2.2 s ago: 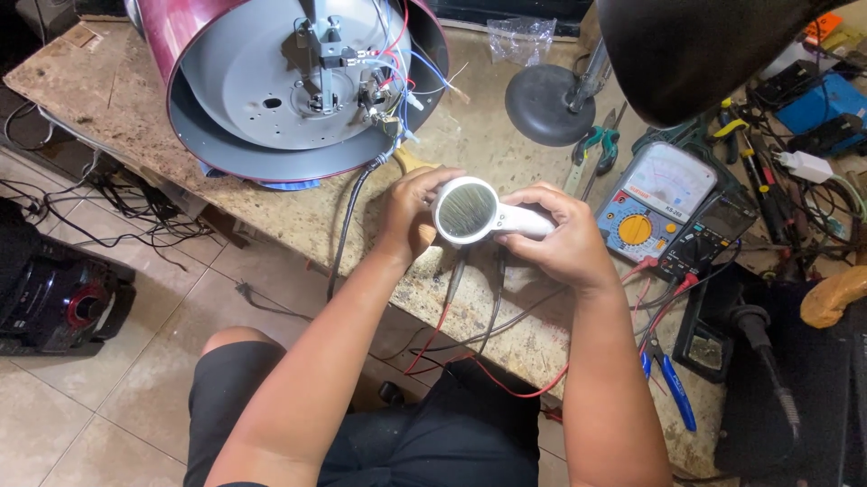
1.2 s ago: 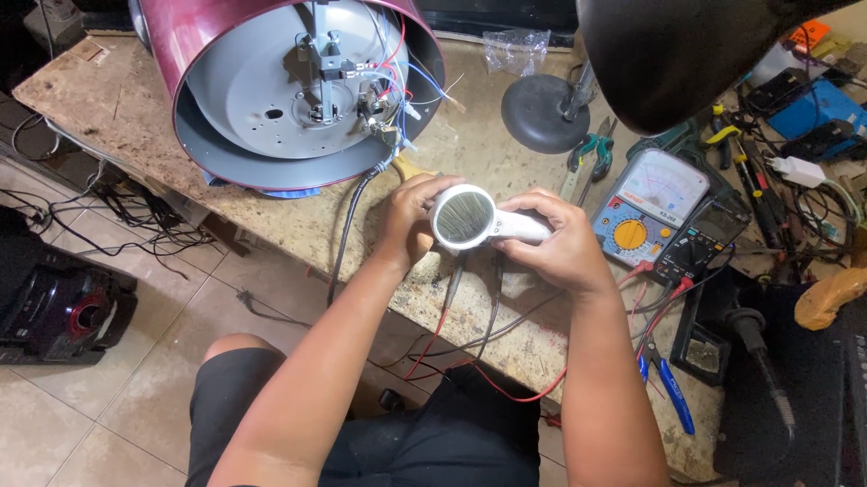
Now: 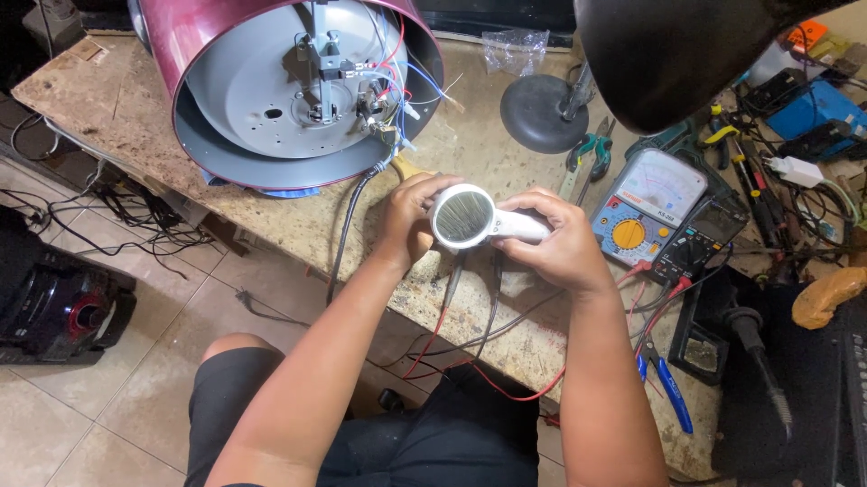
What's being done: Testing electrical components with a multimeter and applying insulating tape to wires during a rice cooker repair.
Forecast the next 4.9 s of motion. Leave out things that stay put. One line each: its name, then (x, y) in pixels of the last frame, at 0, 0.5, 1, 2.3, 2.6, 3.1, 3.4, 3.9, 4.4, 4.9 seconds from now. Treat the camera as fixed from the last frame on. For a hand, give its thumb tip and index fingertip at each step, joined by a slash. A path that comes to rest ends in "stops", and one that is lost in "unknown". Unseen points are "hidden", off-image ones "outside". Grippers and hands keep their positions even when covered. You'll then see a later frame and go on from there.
white handheld magnifying glass: (484, 221) (483, 221) (482, 222) (482, 222) (484, 222) (483, 221) (482, 222) (510, 202) (520, 195) (520, 194)
left hand: (465, 215)/(464, 178) (464, 219)/(460, 180) (471, 228)/(459, 181) (463, 222)/(459, 177) (463, 223)/(460, 177) (457, 217)/(462, 179) (455, 216)/(462, 178) (461, 222)/(458, 205) (474, 237)/(458, 238) (492, 238)/(482, 231)
right hand: (495, 247)/(496, 212) (494, 246)/(495, 212) (494, 248)/(493, 212) (493, 247)/(494, 212) (494, 247)/(494, 212) (492, 247)/(493, 212) (493, 247)/(493, 212) (516, 231)/(523, 195) (524, 223)/(534, 189) (524, 222)/(533, 189)

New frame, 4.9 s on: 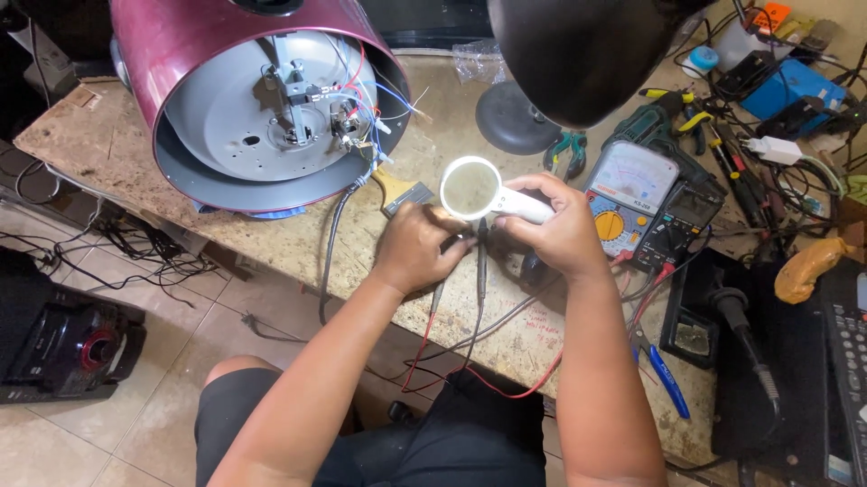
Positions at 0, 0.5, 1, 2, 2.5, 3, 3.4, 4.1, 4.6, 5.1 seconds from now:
white handheld magnifying glass: (492, 195) (475, 197) (472, 195) (469, 196) (476, 194) (477, 193) (486, 187) (461, 219) stops
small white and metal thermostat component: (461, 237) (414, 192) (404, 190) (402, 183) (420, 193) (418, 192) (411, 197) hidden hidden hidden
left hand: (471, 241)/(462, 235) (403, 192)/(412, 190) (391, 185)/(397, 176) (382, 174)/(400, 168) (412, 192)/(429, 185) (418, 199)/(429, 193) (426, 194)/(431, 177) (438, 215)/(425, 194) (439, 211)/(428, 197) (446, 210)/(432, 198)
right hand: (498, 222)/(504, 190) (480, 228)/(486, 194) (478, 228)/(484, 194) (471, 227)/(483, 193) (483, 219)/(491, 191) (482, 219)/(491, 191) (487, 213)/(499, 186) (471, 245)/(471, 211) stops

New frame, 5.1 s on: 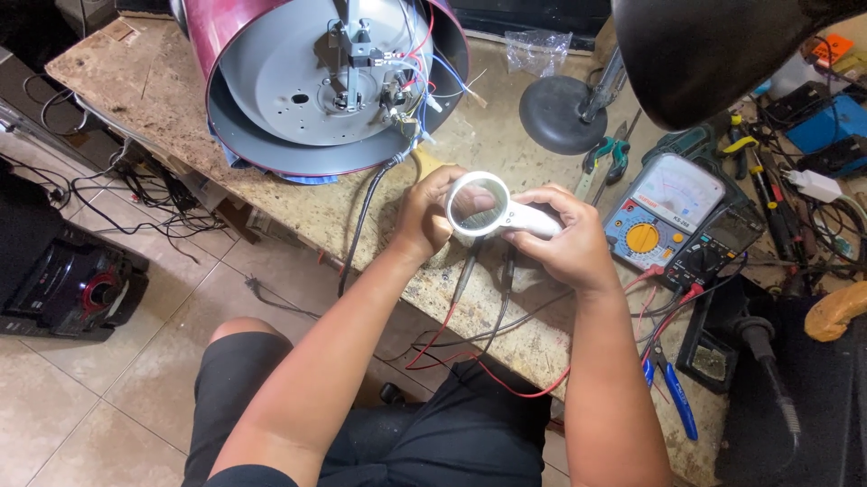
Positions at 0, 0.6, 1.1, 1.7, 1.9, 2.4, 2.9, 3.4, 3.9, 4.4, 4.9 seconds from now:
left hand: (486, 198)/(473, 184) (470, 193)/(463, 179) (452, 214)/(469, 177) (463, 207)/(475, 172) (461, 206)/(473, 177) (464, 200)/(474, 171) (466, 206)/(474, 176) (474, 214)/(481, 189) (473, 213)/(472, 188) (477, 214)/(470, 166) (475, 203)/(466, 164)

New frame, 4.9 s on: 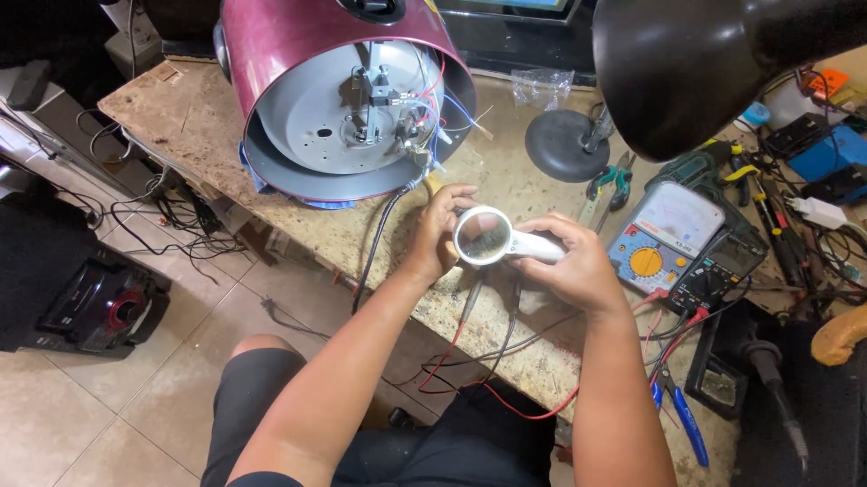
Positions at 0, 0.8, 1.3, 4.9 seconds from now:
white handheld magnifying glass: (504, 241) (511, 239) (551, 216) hidden
small white and metal thermostat component: hidden (463, 213) (484, 224) hidden
left hand: (484, 228)/(475, 191) (477, 231)/(482, 201) (494, 231)/(487, 218) (501, 233)/(507, 192)
right hand: (515, 266)/(515, 233) (520, 266)/(523, 233) (553, 235)/(570, 222) unknown

